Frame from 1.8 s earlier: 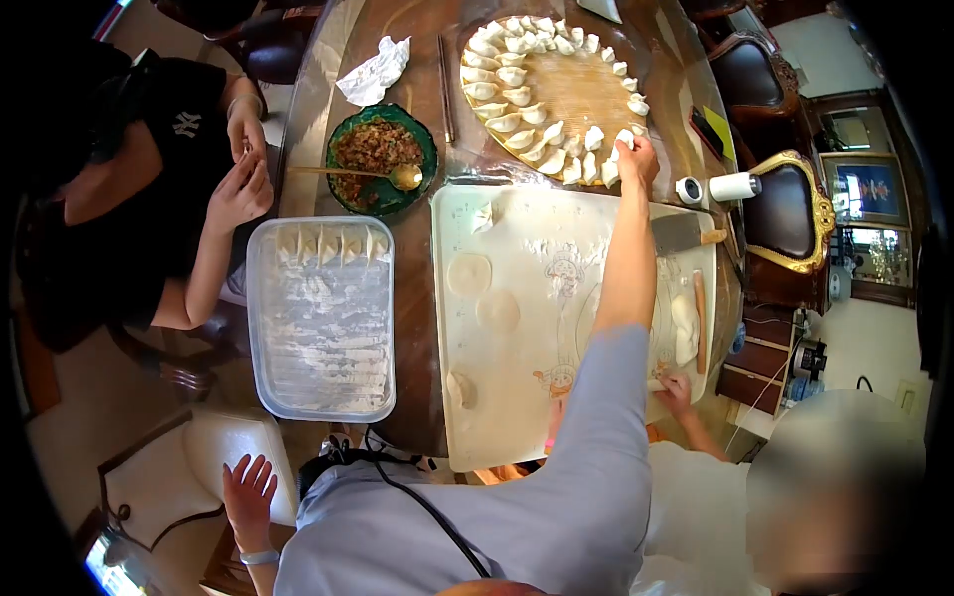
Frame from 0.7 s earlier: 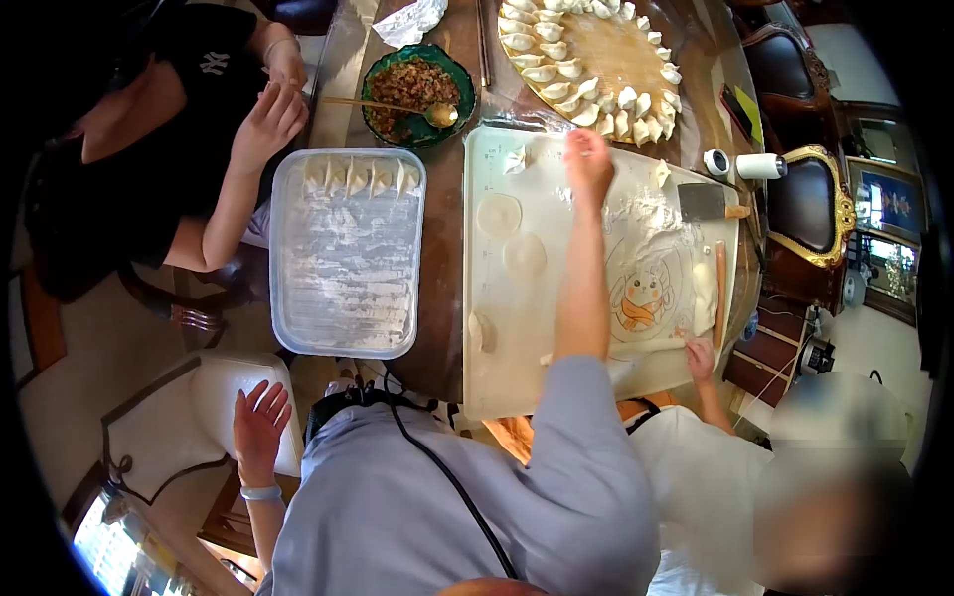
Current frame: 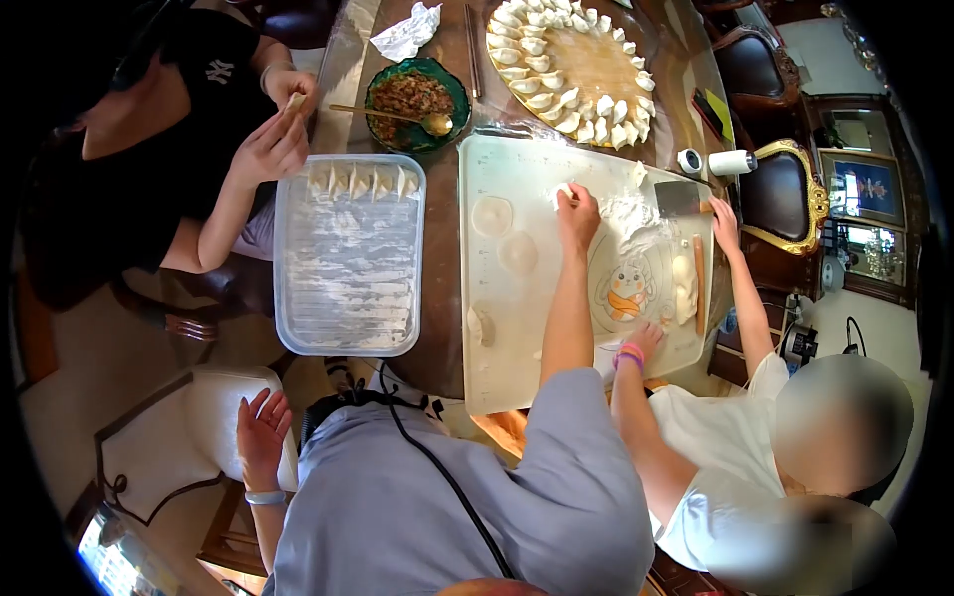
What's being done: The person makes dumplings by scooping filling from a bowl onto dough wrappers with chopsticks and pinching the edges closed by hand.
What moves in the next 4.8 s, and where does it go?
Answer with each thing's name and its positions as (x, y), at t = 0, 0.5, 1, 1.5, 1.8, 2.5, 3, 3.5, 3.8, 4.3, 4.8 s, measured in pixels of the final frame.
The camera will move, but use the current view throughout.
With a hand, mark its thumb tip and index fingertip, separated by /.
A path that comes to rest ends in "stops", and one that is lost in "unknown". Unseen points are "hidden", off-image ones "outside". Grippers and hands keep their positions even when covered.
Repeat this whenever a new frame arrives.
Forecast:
folded white dumpling: (562, 194) (617, 113) (644, 102) (631, 103) (629, 104) hidden hidden hidden hidden hidden hidden
round dough wrapper: (519, 252) (519, 252) (519, 252) (519, 252) (519, 252) (513, 262) (452, 412) (433, 564) (424, 594) (400, 593) (395, 591)
left hand: (241, 400)/(266, 390) (247, 398)/(271, 388) (253, 417)/(274, 408) (256, 402)/(277, 395) (258, 380)/(281, 376) (205, 358)/(226, 356) (270, 391)/(291, 394) (420, 520)/(425, 513) (435, 572)/(430, 572) (428, 556)/(418, 554) (412, 582)/(400, 583)
right hand: (560, 191)/(568, 185) (610, 111)/(613, 109) (644, 97)/(649, 94) (632, 102)/(635, 98) (612, 116)/(613, 115) (508, 261)/(529, 256) (452, 415)/(463, 407) (434, 567)/(439, 561) outside/(427, 593) (397, 595)/(399, 594) (390, 592)/(394, 592)

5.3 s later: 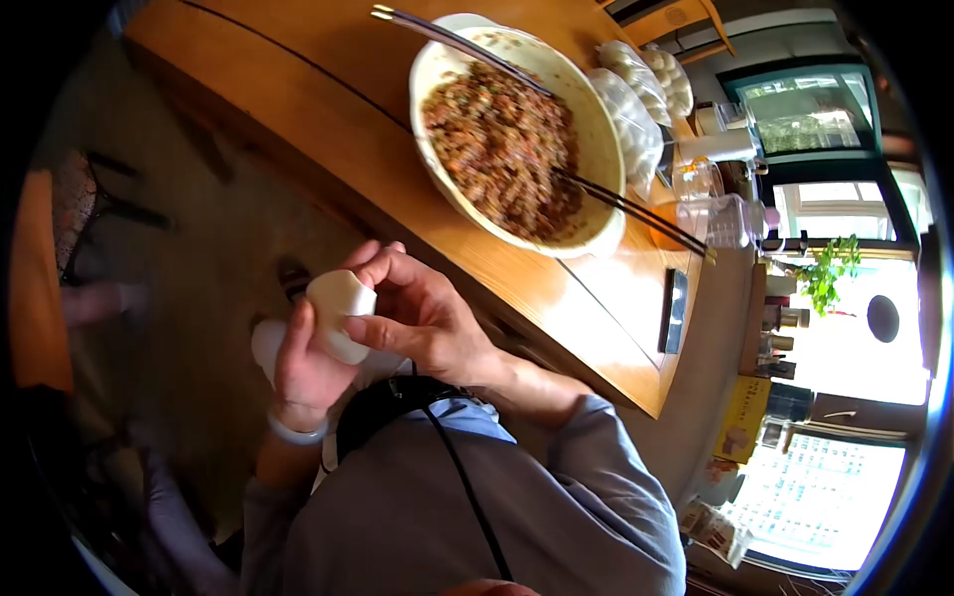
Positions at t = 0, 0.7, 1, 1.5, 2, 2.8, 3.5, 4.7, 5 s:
round dough wrapper: (341, 314) (617, 274) (578, 193) (525, 157) (493, 158) (470, 207) (457, 198) (471, 201) (484, 202)
pair of dark gold-capped chopsticks: (635, 213) (635, 213) (635, 213) (683, 170) (682, 177) (647, 179) (628, 170) (596, 145) (605, 133)
left hand: (291, 296)/(371, 249) (614, 252)/(637, 227) (582, 163)/(590, 149) (528, 145)/(546, 113) (495, 150)/(510, 112) (465, 217)/(479, 161) (448, 209)/(449, 155) (447, 203)/(467, 168) (459, 204)/(480, 171)
right hand: (353, 328)/(353, 295) (689, 298)/(673, 279) (673, 259)/(659, 238) (735, 179)/(708, 170) (743, 188)/(722, 183) (697, 185)/(678, 178) (685, 161)/(663, 164) (666, 129)/(649, 126) (684, 128)/(668, 123)

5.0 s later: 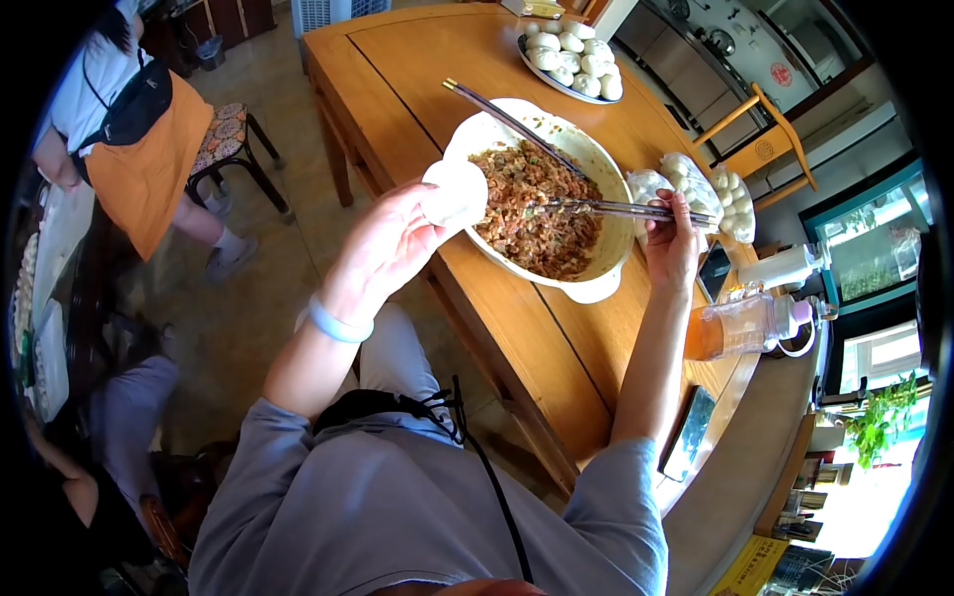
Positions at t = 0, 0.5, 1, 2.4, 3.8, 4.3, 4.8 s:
round dough wrapper: (455, 194) (493, 213) (501, 214) (462, 199) (440, 195) (453, 200) (475, 217)
pair of dark gold-capped chopsticks: (620, 210) (603, 210) (613, 207) (630, 219) (595, 211) (626, 201) (606, 209)
left hand: (433, 184)/(460, 176) (471, 194)/(504, 191) (477, 194)/(513, 193) (432, 183)/(466, 182) (412, 182)/(446, 179) (424, 189)/(457, 186) (451, 200)/(489, 195)
right hand: (683, 196)/(668, 192) (670, 191)/(655, 186) (693, 194)/(673, 188) (692, 199)/(672, 196) (648, 190)/(625, 190) (692, 193)/(674, 187) (688, 195)/(664, 188)

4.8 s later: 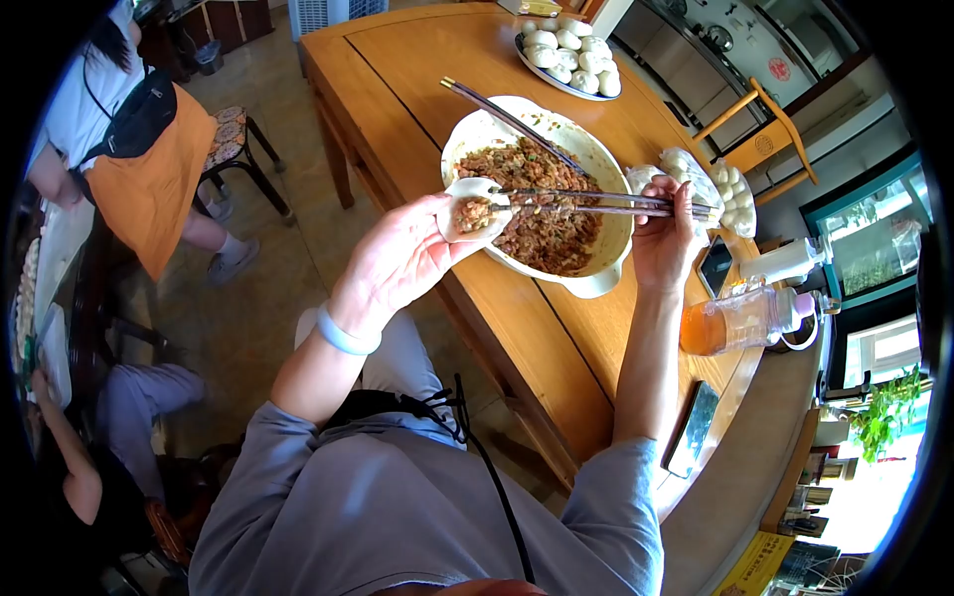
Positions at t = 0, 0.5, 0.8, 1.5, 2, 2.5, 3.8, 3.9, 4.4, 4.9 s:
round dough wrapper: (474, 212) (474, 216) (464, 215) (415, 250) (416, 280) (420, 288) (432, 208) (450, 212) (481, 228) (479, 232)
pair of dark gold-capped chopsticks: (605, 203) (610, 202) (650, 211) (625, 251) (582, 272) (582, 272) (659, 235) (661, 243) (609, 256) (628, 237)
left hand: (450, 195)/(488, 190) (449, 198)/(486, 195) (436, 199)/(470, 197) (385, 232)/(416, 232) (386, 266)/(422, 263) (388, 274)/(427, 270) (410, 202)/(440, 191) (428, 199)/(461, 191) (458, 210)/(492, 216) (452, 210)/(492, 211)
right hand: (687, 187)/(663, 181) (689, 187)/(668, 183) (708, 186)/(684, 189) (662, 253)/(650, 249) (490, 337)/(481, 324) (450, 323)/(434, 310) (713, 232)/(692, 230) (716, 243)/(698, 234) (679, 251)/(665, 240) (698, 231)/(682, 226)

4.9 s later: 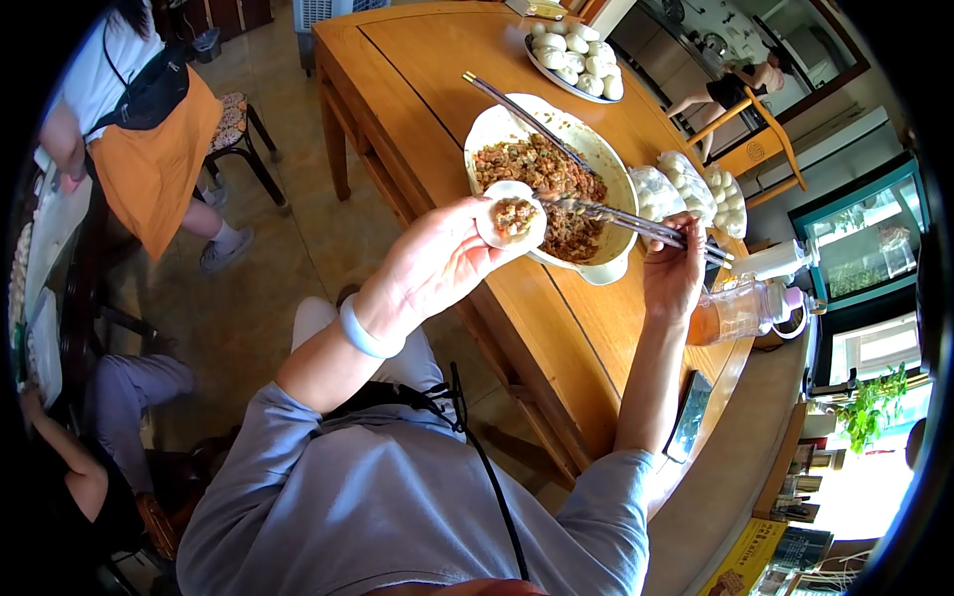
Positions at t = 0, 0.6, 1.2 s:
right hand: (702, 226)/(688, 221) (721, 231)/(700, 223) (705, 236)/(683, 228)

